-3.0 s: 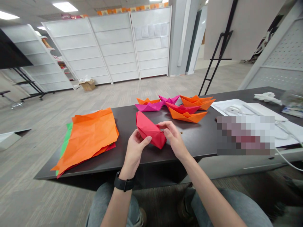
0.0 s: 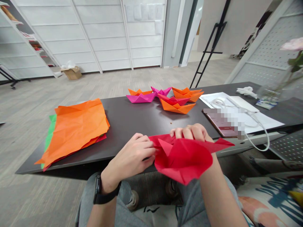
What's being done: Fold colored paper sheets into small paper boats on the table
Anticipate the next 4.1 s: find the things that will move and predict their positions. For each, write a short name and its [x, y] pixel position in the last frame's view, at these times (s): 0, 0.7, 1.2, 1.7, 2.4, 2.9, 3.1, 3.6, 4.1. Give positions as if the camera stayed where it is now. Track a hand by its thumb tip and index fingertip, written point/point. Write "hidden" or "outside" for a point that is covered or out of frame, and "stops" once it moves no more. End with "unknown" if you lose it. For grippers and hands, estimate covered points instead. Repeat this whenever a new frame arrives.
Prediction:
red origami paper: [184, 158] [151, 128] [139, 128] [145, 119] [63, 109] [70, 128] [74, 130] [82, 131] [74, 125]
magenta origami paper: [141, 98] [141, 98] [141, 98] [141, 98] [141, 98] [141, 98] [141, 98] [141, 98] [126, 97]
left hand: [155, 156]/[155, 160] [123, 126]/[129, 126] [120, 121]/[116, 121] [119, 123]/[115, 123] [43, 137]/[15, 136] [58, 144]/[18, 144] [68, 142]/[46, 130] [98, 146]/[94, 138] [100, 135]/[87, 128]
right hand: [210, 148]/[200, 146] [177, 109]/[173, 109] [162, 123]/[160, 121] [176, 108]/[175, 110] [116, 84]/[114, 83] [89, 126]/[91, 120] [93, 126]/[89, 120] [97, 125]/[96, 116] [143, 100]/[141, 96]

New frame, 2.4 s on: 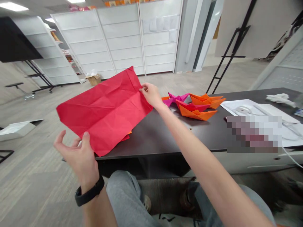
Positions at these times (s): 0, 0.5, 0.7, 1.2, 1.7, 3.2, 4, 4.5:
red origami paper: [106, 112] [103, 127] [107, 130] [111, 131] [109, 125] [115, 127] stops
magenta origami paper: [168, 102] [168, 102] [168, 102] [168, 102] [155, 104] [160, 128] [170, 133] [173, 137]
left hand: [90, 133]/[73, 131] [95, 140]/[69, 137] [103, 139]/[89, 128] [122, 146]/[118, 138] [125, 135]/[115, 128] [151, 138]/[149, 130] [155, 135]/[145, 128] [150, 133]/[142, 130]
right hand: [142, 91]/[139, 91] [114, 127]/[115, 121] [117, 127]/[114, 122] [120, 126]/[119, 118] [162, 106]/[160, 102] [164, 130]/[160, 125] [174, 124]/[176, 129] [181, 120]/[180, 120]

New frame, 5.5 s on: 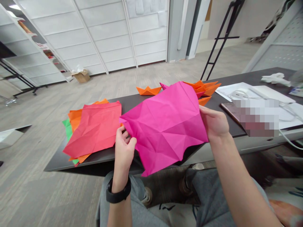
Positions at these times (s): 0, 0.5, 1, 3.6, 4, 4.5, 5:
magenta origami paper: [165, 127] [138, 127] [92, 121] [103, 122] stops
orange origami paper: [149, 91] [149, 91] [149, 91] [172, 140] [164, 140] [177, 145] [170, 140]
left hand: [136, 138]/[130, 127] [112, 129]/[110, 128] [94, 138]/[62, 139] [159, 136]/[149, 129] [162, 135]/[147, 123] [154, 131]/[152, 122] [147, 133]/[132, 123]
right hand: [195, 107]/[189, 108] [182, 106]/[181, 107] [172, 116]/[171, 113] [180, 139]/[176, 141] [173, 138]/[170, 136] [184, 136]/[178, 124] [185, 134]/[183, 124]

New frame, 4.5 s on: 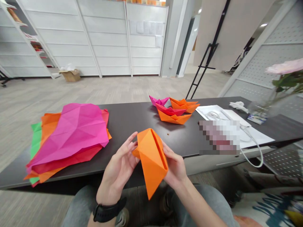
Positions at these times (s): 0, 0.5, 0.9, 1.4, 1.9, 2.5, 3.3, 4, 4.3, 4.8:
orange origami paper: [151, 160] [144, 155] [151, 154] [143, 158] [133, 176] [131, 169] [124, 161] [105, 146] [112, 148] [104, 145]
left hand: [134, 144]/[135, 134] [126, 145]/[112, 133] [142, 155]/[135, 136] [135, 157]/[132, 140] [117, 168]/[115, 174] [117, 181]/[110, 189] [94, 160]/[88, 159] [86, 147]/[85, 151] [96, 148]/[95, 155] [79, 148]/[80, 155]
right hand: [161, 151]/[157, 138] [162, 148]/[162, 139] [161, 145]/[158, 141] [165, 165]/[159, 149] [157, 164]/[156, 148] [153, 161]/[157, 136] [161, 155]/[156, 149] [171, 142]/[173, 138] [146, 160]/[137, 143] [147, 160]/[154, 164]

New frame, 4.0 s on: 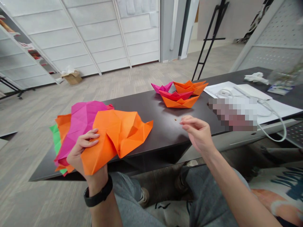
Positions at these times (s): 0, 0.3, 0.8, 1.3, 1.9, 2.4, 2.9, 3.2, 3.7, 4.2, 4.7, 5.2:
orange origami paper: [116, 137] [123, 137] [117, 136] [115, 136] [86, 127] [95, 128] [101, 134] [100, 136] [96, 135] [87, 127] [90, 128] [90, 128]
orange origami paper: [180, 102] [180, 102] [180, 102] [180, 102] [180, 102] [180, 102] [180, 102] [180, 102] [180, 102] [176, 102] [162, 126] [160, 140]
left hand: [99, 140]/[99, 143] [107, 139]/[108, 146] [93, 141]/[95, 148] [90, 143]/[93, 150] [44, 158]/[49, 155] [82, 159]/[88, 155] [101, 154]/[102, 145] [102, 158]/[105, 146] unknown
right hand: [181, 126]/[182, 122] [157, 146]/[146, 131] [159, 146]/[165, 149] [141, 144]/[133, 141] [107, 94]/[107, 91] [112, 88]/[110, 87] [81, 134]/[79, 127] [80, 130]/[81, 122] [103, 109]/[97, 102] [184, 101]/[182, 96] [173, 125]/[170, 128] [170, 134]/[176, 138]

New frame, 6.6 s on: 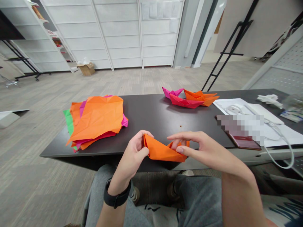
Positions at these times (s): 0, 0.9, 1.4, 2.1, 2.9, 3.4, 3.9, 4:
orange origami paper: [165, 150] [169, 141] [160, 152] [167, 157] [166, 139] [160, 140] [156, 136] [155, 134]
left hand: [149, 153]/[152, 140] [149, 149]/[155, 162] [147, 154]/[151, 163] [143, 156]/[152, 157] [136, 137]/[131, 136] [129, 132]/[128, 131] [124, 136]/[116, 126] [130, 138]/[121, 125]
right hand: [173, 148]/[165, 142] [175, 147]/[167, 144] [172, 147]/[166, 137] [183, 142]/[172, 143] [182, 129]/[175, 131] unknown

